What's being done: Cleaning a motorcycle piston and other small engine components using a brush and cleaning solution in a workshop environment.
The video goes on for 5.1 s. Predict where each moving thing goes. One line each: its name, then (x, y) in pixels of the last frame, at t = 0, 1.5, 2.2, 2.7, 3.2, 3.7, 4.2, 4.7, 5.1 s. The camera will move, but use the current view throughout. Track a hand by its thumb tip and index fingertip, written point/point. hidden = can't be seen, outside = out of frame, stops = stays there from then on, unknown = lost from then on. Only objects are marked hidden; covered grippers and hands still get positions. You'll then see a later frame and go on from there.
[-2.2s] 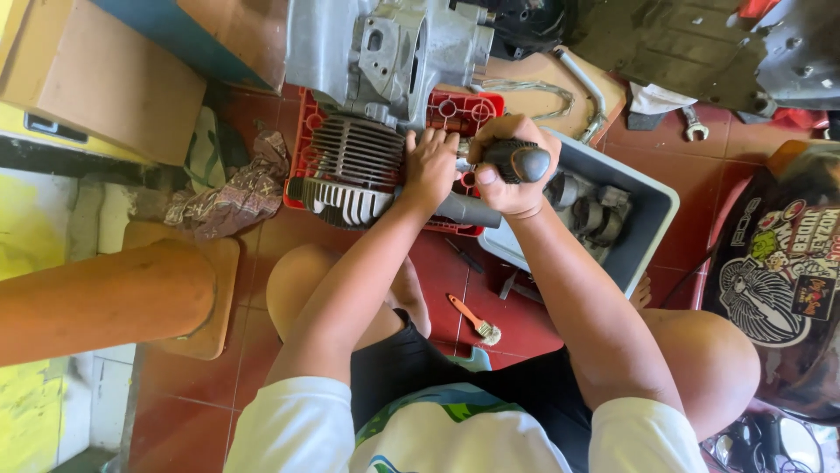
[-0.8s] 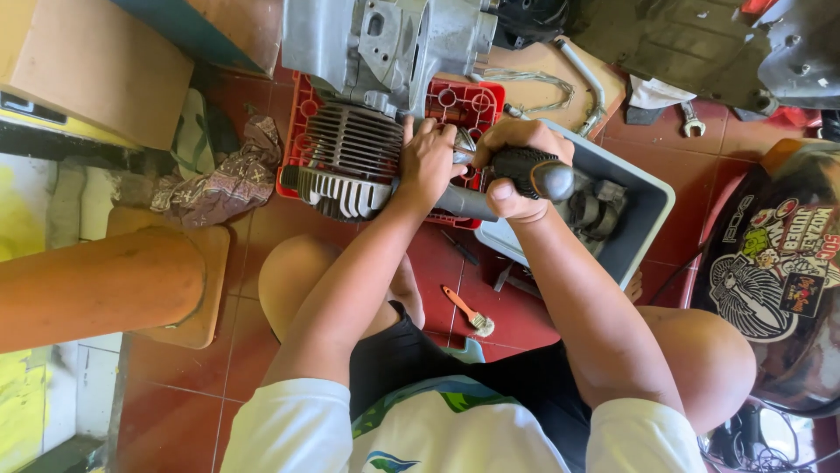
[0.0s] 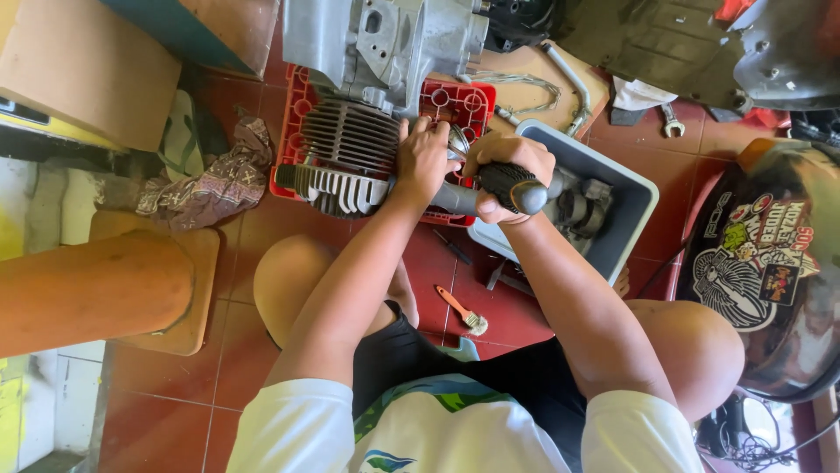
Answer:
black-handled screwdriver: (499, 179) (502, 157) (528, 139) (485, 193) (487, 194) (505, 192) (495, 212) (490, 193) (488, 191)
left hand: (459, 168)/(445, 138) (456, 166)/(446, 133) (461, 176)/(447, 135) (457, 164)/(442, 129) (462, 163)/(439, 126) (468, 169)/(437, 125) (469, 169)/(438, 124) (469, 169)/(437, 124) (470, 167)/(440, 115)
right hand: (469, 202)/(478, 166) (473, 173)/(475, 141) (506, 147)/(493, 122) (451, 228)/(462, 181) (459, 228)/(465, 181) (487, 227)/(487, 177) (491, 242)/(487, 189) (476, 233)/(477, 178) (458, 228)/(464, 178)

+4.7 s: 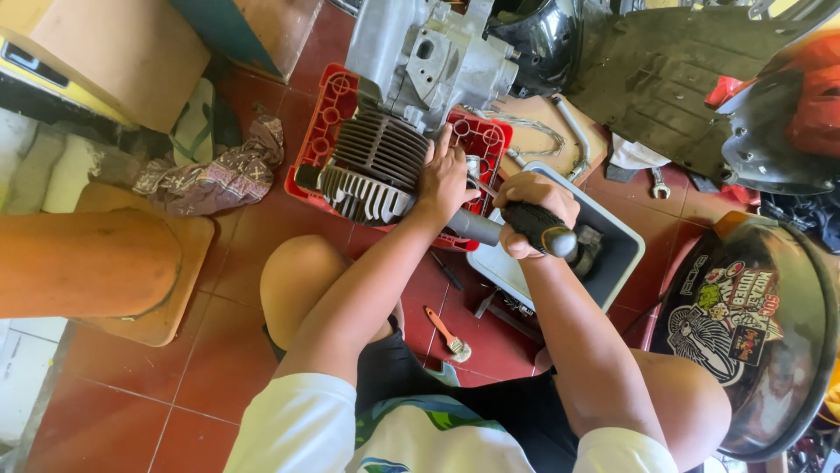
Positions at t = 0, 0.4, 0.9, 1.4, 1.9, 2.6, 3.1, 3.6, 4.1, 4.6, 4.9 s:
black-handled screwdriver: (521, 217) (519, 215) (525, 208) (525, 212) (475, 141) (440, 87) (438, 81) (441, 66) (463, 61) (473, 61) (498, 46)
left hand: (482, 196)/(459, 150) (483, 195)/(462, 142) (494, 201)/(518, 137) (542, 278)/(573, 172) (513, 150)/(503, 136) (481, 68)/(467, 70) (473, 63)/(461, 52) (479, 46)/(469, 43) (499, 38)/(492, 43) (509, 38)/(502, 47) (532, 26)/(532, 29)
right hand: (505, 250)/(507, 202) (489, 244)/(497, 200) (500, 241)/(504, 194) (493, 208)/(500, 174) (478, 176)/(487, 148) (514, 253)/(512, 263) (512, 335)/(512, 321) (509, 330)/(519, 318) (500, 327)/(507, 317) stops

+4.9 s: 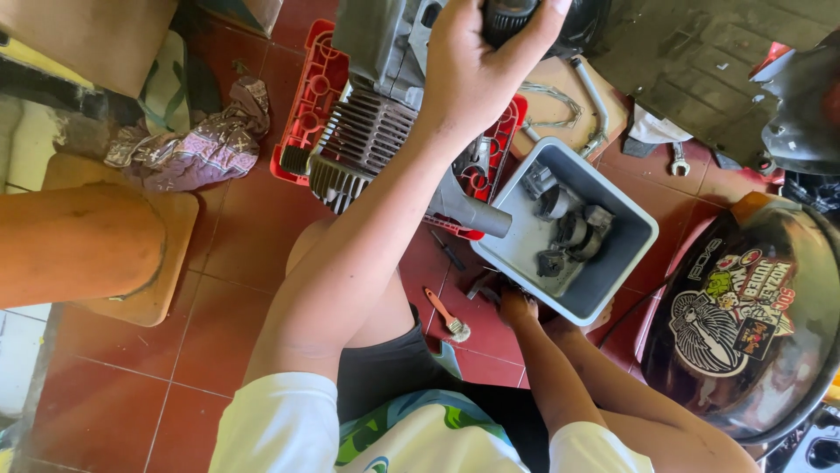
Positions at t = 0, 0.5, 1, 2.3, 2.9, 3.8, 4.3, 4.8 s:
black-handled screwdriver: (507, 26) (493, 14) (491, 5) (473, 56) (489, 101) (457, 77) (459, 33) (466, 35)
hammer: (495, 294) (485, 297) (611, 201) (661, 96) (474, 182) (472, 167) (474, 149) (478, 140)
left hand: (554, 2)/(554, 5) outside/(533, 2) (540, 3)/(527, 19) (519, 50)/(496, 69) (536, 97)/(510, 97) (504, 65)/(470, 87) (506, 16)/(497, 24) (513, 13)/(503, 32)
right hand: (495, 304)/(502, 297) (483, 304)/(494, 301) (658, 248)/(645, 170) (699, 160)/(747, 79) (464, 167)/(476, 149) (468, 171)/(481, 160) (461, 173)/(476, 145) (455, 174)/(479, 156)

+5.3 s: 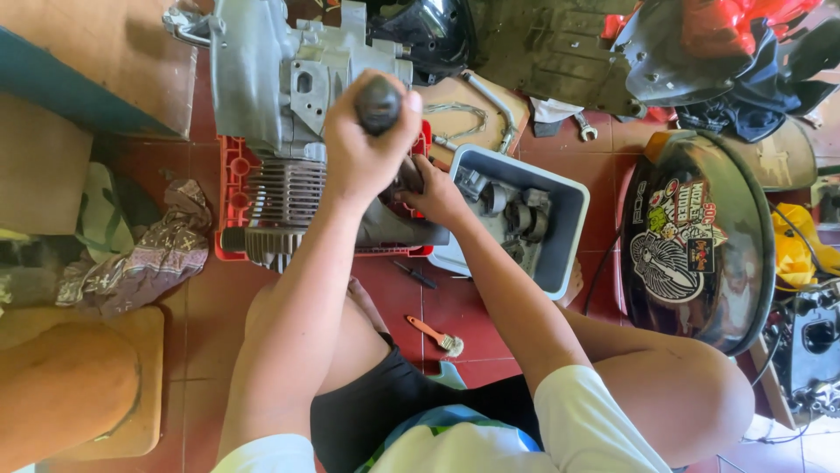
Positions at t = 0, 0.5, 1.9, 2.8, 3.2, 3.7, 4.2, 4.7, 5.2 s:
black-handled screwdriver: (379, 116) (360, 114) (383, 96) (332, 113) (460, 209) (504, 321) (456, 302) (450, 307) (450, 307)
hammer: (409, 175) (408, 170) (470, 68) (542, 89) (524, 181) (601, 213) (630, 198) (605, 213) (597, 225)
metal piston: (390, 177) (390, 177) (390, 177) (390, 177) (390, 177) (390, 177) (390, 177) (390, 177) (406, 165)
left hand: (417, 102)/(407, 114) (391, 94)/(381, 109) (403, 85)/(391, 106) (355, 98)/(353, 102) (503, 219)/(494, 213) (543, 346)/(534, 326) (494, 315)/(496, 301) (479, 208)/(475, 189) (415, 183)/(404, 165)
right hand: (400, 199)/(410, 172) (404, 198)/(408, 167) (484, 113)/(489, 105) (553, 132)/(555, 64) (527, 205)/(538, 187) (615, 233)/(624, 226) (649, 222)/(652, 212) (625, 232)/(631, 229) (612, 240)/(620, 240)

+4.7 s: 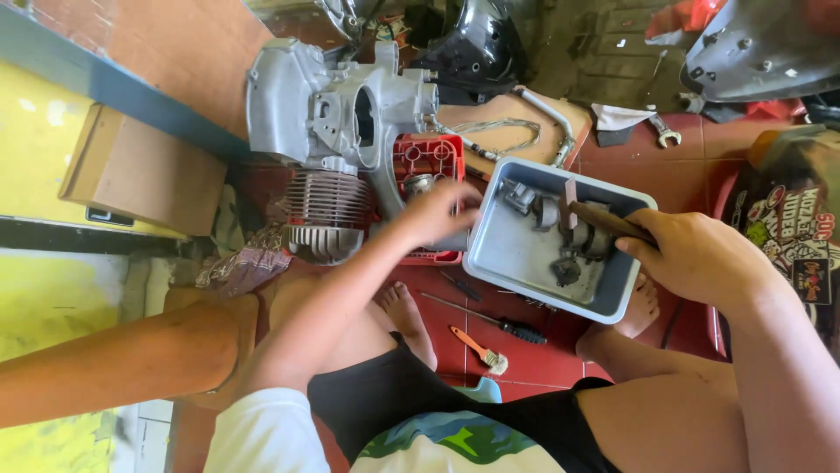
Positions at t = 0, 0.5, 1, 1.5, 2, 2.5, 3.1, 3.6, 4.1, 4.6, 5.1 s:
hammer: (606, 221) (564, 245) (499, 256) (431, 237) (380, 226) (437, 167) (387, 195) (416, 156) (474, 178) (516, 217) (459, 211)
metal piston: (419, 188) (428, 180) (373, 144) (330, 160) (371, 180) (414, 186) (380, 178) (363, 158) (381, 162) (455, 243) (440, 266)
left hand: (479, 216)/(482, 199) (436, 196)/(425, 180) (354, 137)/(380, 98) (326, 196)/(341, 121) (335, 160)/(407, 165) (452, 213)/(417, 145) (399, 217)/(361, 170) (336, 173)/(356, 151) (349, 148)/(397, 140) (475, 263)/(458, 246) (462, 278)/(444, 257)
right hand: (625, 241)/(642, 239) (624, 251)/(642, 254) (584, 259)/(600, 258) (554, 246)/(569, 239) (532, 255)/(547, 222) (549, 226)/(564, 189) (532, 250)/(543, 213) (514, 247)/(524, 212) (518, 261)/(521, 238) (563, 290)/(584, 284) (569, 325)/(578, 325)

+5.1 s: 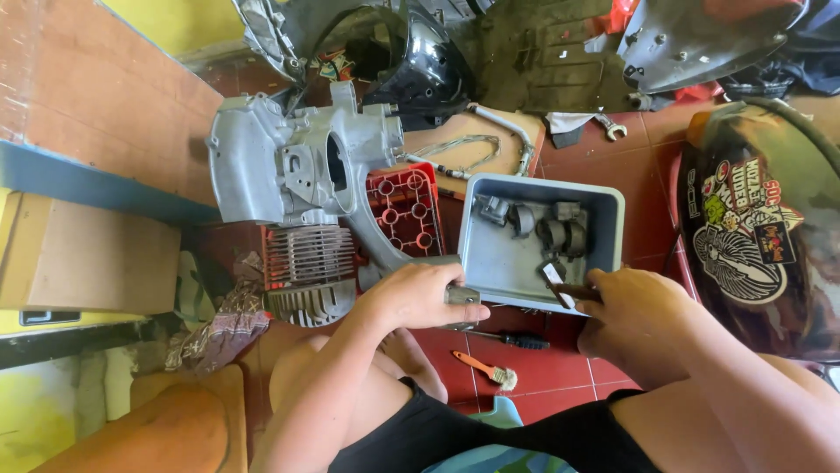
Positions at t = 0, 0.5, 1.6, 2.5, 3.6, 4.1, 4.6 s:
hammer: (577, 292) (562, 299) (496, 339) (505, 325) stops
metal piston: (459, 304) (460, 307) (414, 287) (476, 285) (445, 275) (414, 312) (418, 284)
orange-handled brush: (484, 368) (484, 368) (484, 368) (484, 368) (478, 363) (482, 374) (589, 276)
left hand: (487, 314)/(457, 292) (463, 346)/(459, 292) (426, 312)/(405, 263) (489, 310)/(465, 264) (419, 247)/(449, 246) (386, 278)/(433, 283) (392, 253)/(439, 253)
right hand: (597, 335)/(603, 333) (568, 312)/(580, 293) (489, 346)/(507, 338) (526, 341)/(524, 328) (480, 377)/(489, 367) (490, 376)/(485, 358) (548, 283)/(555, 253)

